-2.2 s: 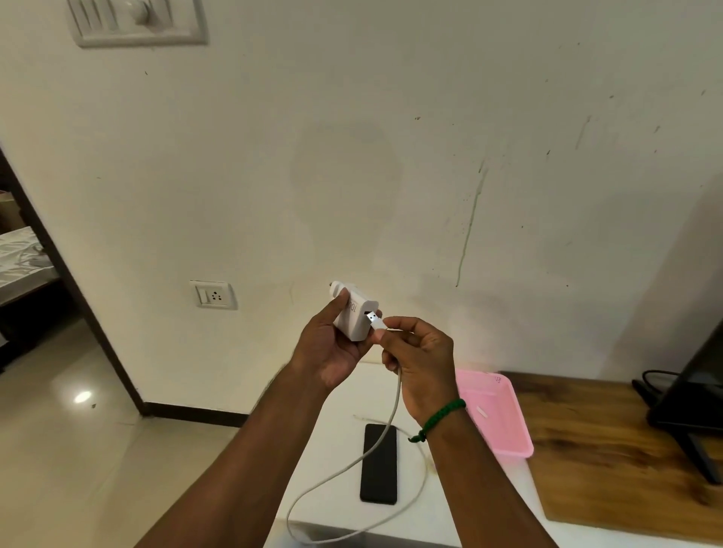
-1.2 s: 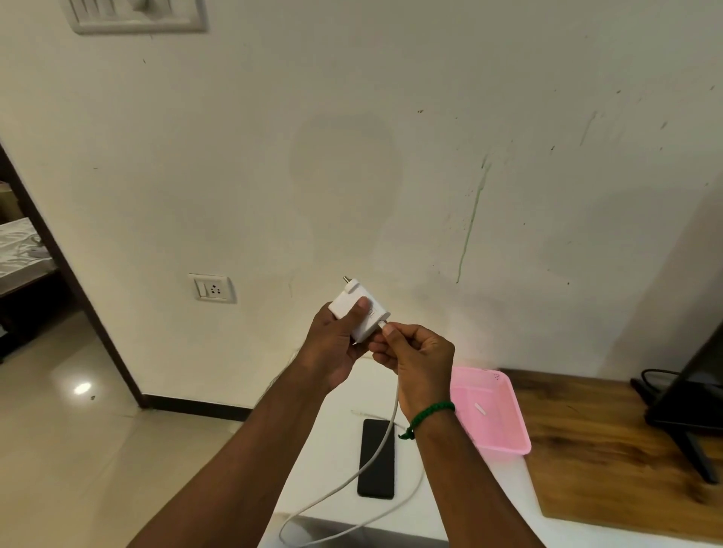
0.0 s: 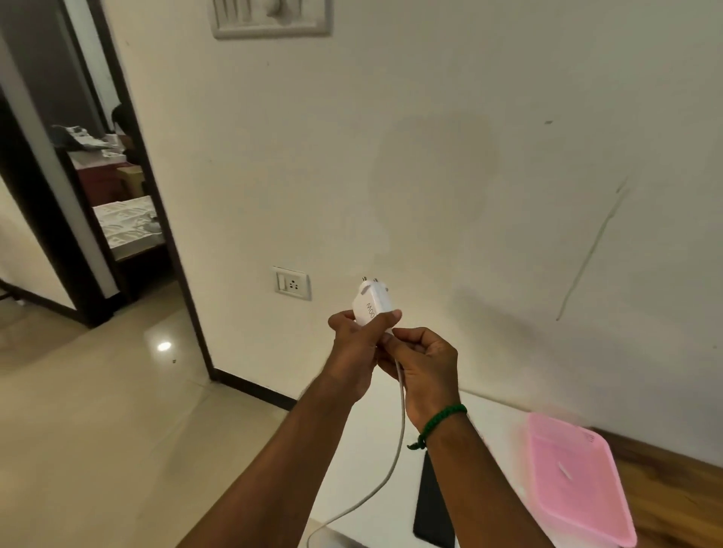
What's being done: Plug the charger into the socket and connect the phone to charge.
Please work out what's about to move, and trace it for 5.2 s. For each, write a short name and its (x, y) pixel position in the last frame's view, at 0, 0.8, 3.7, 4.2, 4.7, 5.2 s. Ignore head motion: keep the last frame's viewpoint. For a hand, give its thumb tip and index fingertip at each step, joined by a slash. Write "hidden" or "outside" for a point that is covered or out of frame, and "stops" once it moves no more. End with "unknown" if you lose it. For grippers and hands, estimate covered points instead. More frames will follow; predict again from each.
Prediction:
white charger adapter: (373, 304) (286, 293) stops
white charging cable: (384, 480) (281, 393) (298, 379) (296, 380) (322, 452) (355, 498)
left hand: (396, 314)/(367, 312) (283, 291)/(286, 298) (283, 289)/(283, 304) (285, 283)/(281, 304) (287, 271)/(249, 277) (401, 422)/(396, 420)
right hand: (379, 336)/(385, 333) (264, 458)/(262, 452) unknown

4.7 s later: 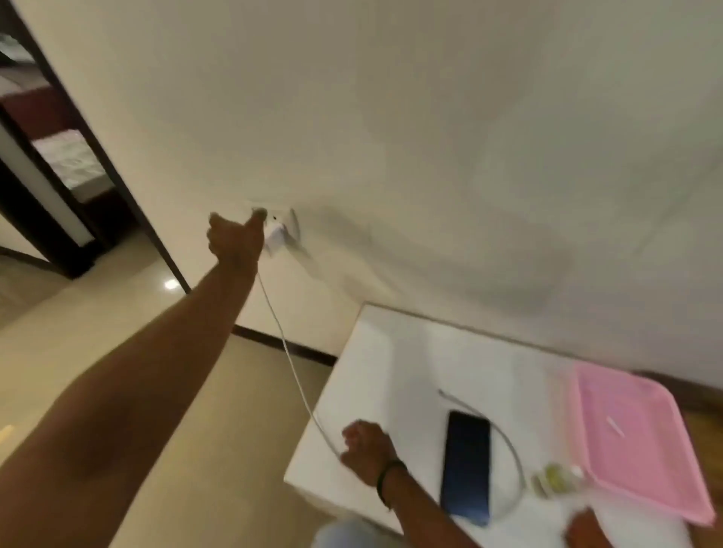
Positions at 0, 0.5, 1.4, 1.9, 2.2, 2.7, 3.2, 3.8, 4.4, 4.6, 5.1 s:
white charging cable: (330, 443) (375, 505) (368, 489) outside outside outside outside outside outside outside outside
black smartphone: (467, 467) (467, 467) (467, 467) (467, 467) (467, 467) (467, 467) (467, 467) (470, 471) (477, 454) (495, 433) (595, 401)
left hand: (264, 211)/(216, 222) (429, 407)/(423, 403) (436, 515)/(428, 510) (425, 535)/(416, 523) (436, 513)/(440, 496) (526, 452)/(542, 469) (450, 479)/(457, 494) (451, 471)/(461, 489) (457, 459)/(460, 475) (477, 448)/(477, 469) (559, 477)/(565, 499)
right hand: (337, 458)/(342, 433) (465, 473)/(458, 466) (473, 409)/(471, 403) (497, 384)/(501, 388) (511, 368)/(517, 371) (509, 473)/(509, 478) (490, 487)/(504, 503) (467, 480)/(481, 492) (485, 460)/(483, 457) (499, 453)/(491, 435) (691, 395)/(583, 356)

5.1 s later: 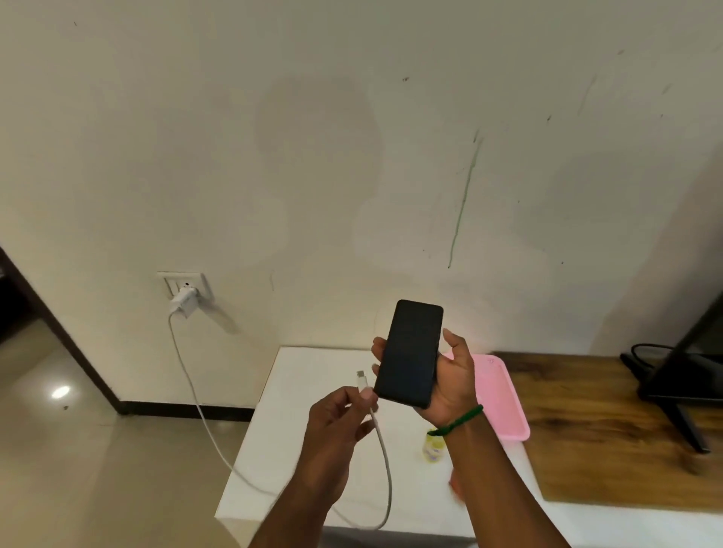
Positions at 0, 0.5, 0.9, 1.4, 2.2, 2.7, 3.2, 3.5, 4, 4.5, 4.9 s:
white charging cable: (341, 516) (289, 520) (298, 515) (302, 519) (306, 511) (310, 508) (306, 503) outside (348, 547) (336, 539) (332, 530)
black smartphone: (409, 353) (414, 337) (408, 338) (408, 337) (410, 329) (412, 329) (408, 333) (407, 342) (391, 349) (369, 378) (366, 411)
left hand: (371, 388)/(380, 402) (402, 421)/(416, 424) (398, 413)/(401, 403) (398, 410)/(403, 395) (401, 407)/(416, 422) (405, 404)/(418, 420) (412, 407)/(418, 407) (374, 394)/(386, 385) (364, 397)/(374, 387) (347, 416)/(354, 407) (347, 445)/(354, 437)
right hand: (434, 328)/(391, 323) (439, 315)/(391, 311) (435, 319)/(386, 314) (436, 317)/(386, 312) (440, 305)/(384, 307) (453, 303)/(383, 311) (454, 306)/(376, 310) (450, 315)/(379, 316) (430, 326)/(373, 333) (399, 354)/(368, 367) (382, 397)/(372, 409)

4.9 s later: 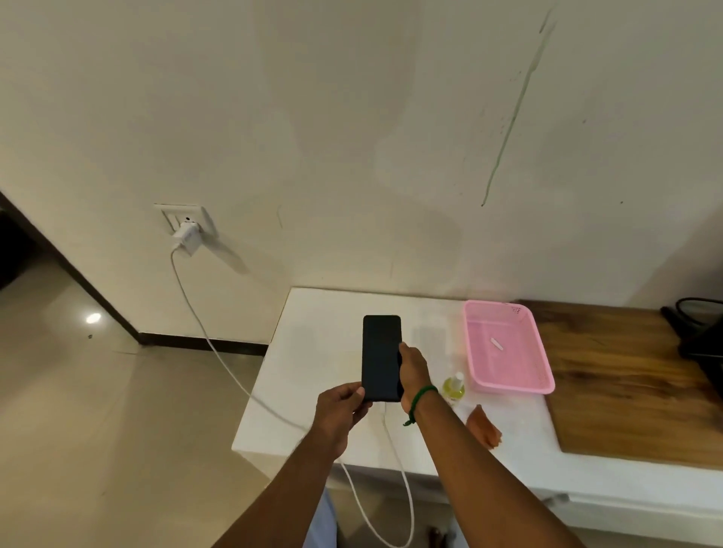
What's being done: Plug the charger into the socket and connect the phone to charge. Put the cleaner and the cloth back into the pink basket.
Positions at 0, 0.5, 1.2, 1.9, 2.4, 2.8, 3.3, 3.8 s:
white charging cable: (345, 469) (339, 465) (340, 468) (340, 468) (253, 394) (255, 372) (249, 360) (269, 425)
left hand: (361, 391)/(368, 383) (358, 389)/(363, 387) (365, 386)/(366, 385) (229, 357)/(220, 360) (237, 363)/(238, 369) (224, 338)/(232, 340) (197, 323)/(198, 325) (184, 329)/(188, 323)
right hand: (399, 345)/(387, 355) (399, 363)/(397, 366) (401, 357)/(400, 362) (314, 368)/(320, 372) (255, 392)/(258, 393) (252, 376)/(249, 389) (258, 362)/(268, 382) (282, 427)/(281, 438)

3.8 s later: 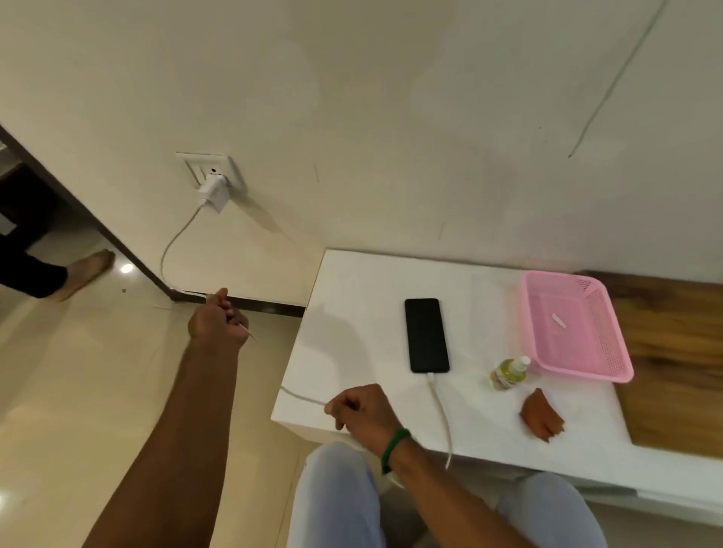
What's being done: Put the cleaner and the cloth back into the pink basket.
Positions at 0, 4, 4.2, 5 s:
white charging cable: (311, 400) (329, 382) stops
left hand: (218, 296)/(223, 291) (193, 143)/(177, 153) (266, 193)/(261, 183) (418, 468)/(414, 426)
right hand: (328, 408)/(327, 420) (370, 384)/(376, 376) (407, 380)/(411, 371) (467, 455)/(471, 431)

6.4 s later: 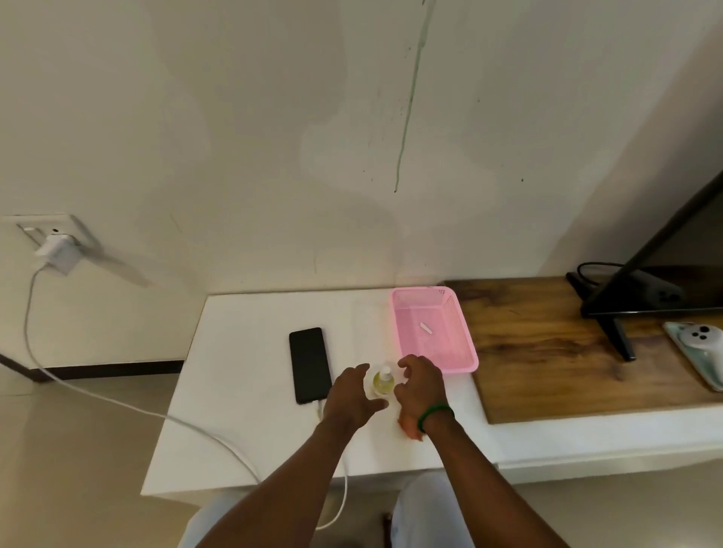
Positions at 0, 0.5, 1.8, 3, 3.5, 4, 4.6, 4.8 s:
small spray bottle of yellow cleaner: (383, 382) (384, 383) (383, 385) (382, 377) (418, 289) (405, 299) stops
small clear bottle cap: hidden (449, 401) (388, 368) (386, 364) (425, 274) (411, 283) stops
left hand: (391, 401)/(371, 372) (396, 399)/(385, 376) (397, 390)/(386, 378) (397, 378)/(391, 374) (404, 394)/(392, 372) (405, 415)/(395, 388) (404, 401)/(392, 385) (408, 400)/(396, 395)
right hand: (396, 385)/(398, 364) (437, 398)/(451, 393) (384, 371)/(383, 357) (377, 368)/(381, 347) (426, 280)/(428, 273) (411, 291)/(412, 284) (435, 312)/(436, 315) (419, 402)/(420, 401)

